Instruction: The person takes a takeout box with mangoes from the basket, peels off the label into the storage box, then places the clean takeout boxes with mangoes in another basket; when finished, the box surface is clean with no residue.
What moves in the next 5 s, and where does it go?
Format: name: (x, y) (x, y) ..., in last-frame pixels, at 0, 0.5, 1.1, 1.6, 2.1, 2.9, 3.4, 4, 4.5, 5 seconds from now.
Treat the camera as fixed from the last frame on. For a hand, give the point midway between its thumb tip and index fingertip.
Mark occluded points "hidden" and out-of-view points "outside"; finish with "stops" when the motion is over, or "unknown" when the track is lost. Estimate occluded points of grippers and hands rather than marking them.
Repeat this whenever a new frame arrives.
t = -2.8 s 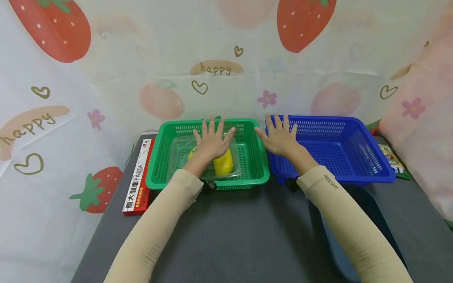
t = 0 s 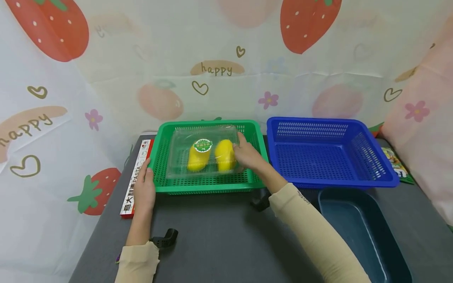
clear takeout box with two mangoes: (205, 152) (215, 153) (236, 194) (247, 241) (252, 244) (254, 241) stops
round green and white label: (202, 145) (213, 146) (235, 184) (246, 234) (251, 238) (252, 234) stops
left hand: (152, 161) (152, 160) (153, 160) (154, 160) (154, 160) (154, 160) (151, 165) (214, 220) (218, 220) (218, 220)
right hand: (233, 137) (247, 135) (274, 167) (282, 217) (285, 224) (284, 221) (284, 222) (283, 220) (287, 217) (254, 218)

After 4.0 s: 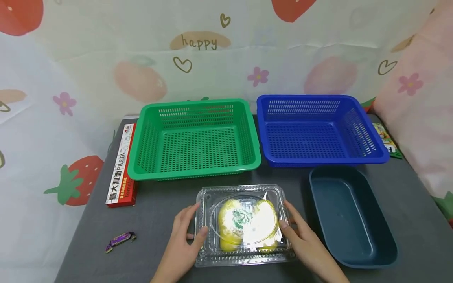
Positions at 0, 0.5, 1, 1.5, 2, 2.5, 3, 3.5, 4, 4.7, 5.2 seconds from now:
right hand: (273, 204) (277, 200) (243, 204) (225, 211) (227, 212) (226, 214) (229, 210) (224, 212) (226, 211) (227, 208) (225, 211)

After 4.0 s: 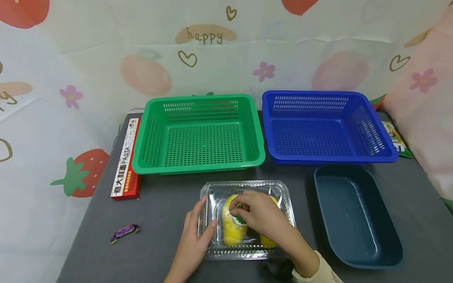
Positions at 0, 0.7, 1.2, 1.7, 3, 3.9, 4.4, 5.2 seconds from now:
round green and white label: (241, 214) (240, 215) (241, 215) (240, 217) (242, 215) (285, 208) (326, 203) (338, 208)
right hand: (228, 207) (230, 204) (228, 208) (228, 206) (235, 205) (274, 193) (310, 184) (325, 193)

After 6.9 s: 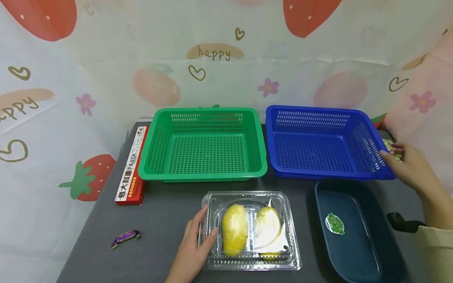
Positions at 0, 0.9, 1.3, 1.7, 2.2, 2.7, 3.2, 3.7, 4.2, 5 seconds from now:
clear takeout box with two mangoes: (249, 230) (249, 229) (249, 229) (250, 232) (251, 235) (260, 237) (277, 230) (295, 208) (310, 165) (328, 137)
left hand: (212, 211) (206, 206) (207, 206) (207, 208) (209, 210) (218, 208) (232, 194) (245, 170) (262, 135) (285, 118)
right hand: (374, 149) (360, 147) (361, 147) (361, 147) (361, 147) (360, 146) (360, 146) (361, 146) (360, 145) (371, 141)

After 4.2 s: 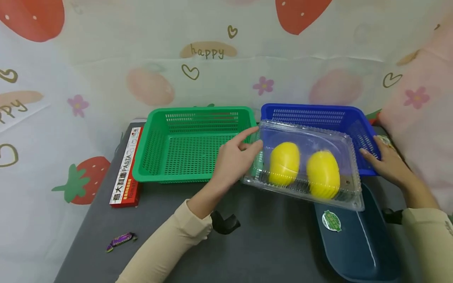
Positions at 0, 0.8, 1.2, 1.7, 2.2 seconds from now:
clear takeout box with two mangoes: (304, 164) (323, 135) (325, 140) (323, 141) (323, 144)
left hand: (256, 135) (280, 117) (286, 121) (284, 125) (296, 133)
right hand: (356, 142) (367, 138) (364, 140) (363, 139) (360, 139)

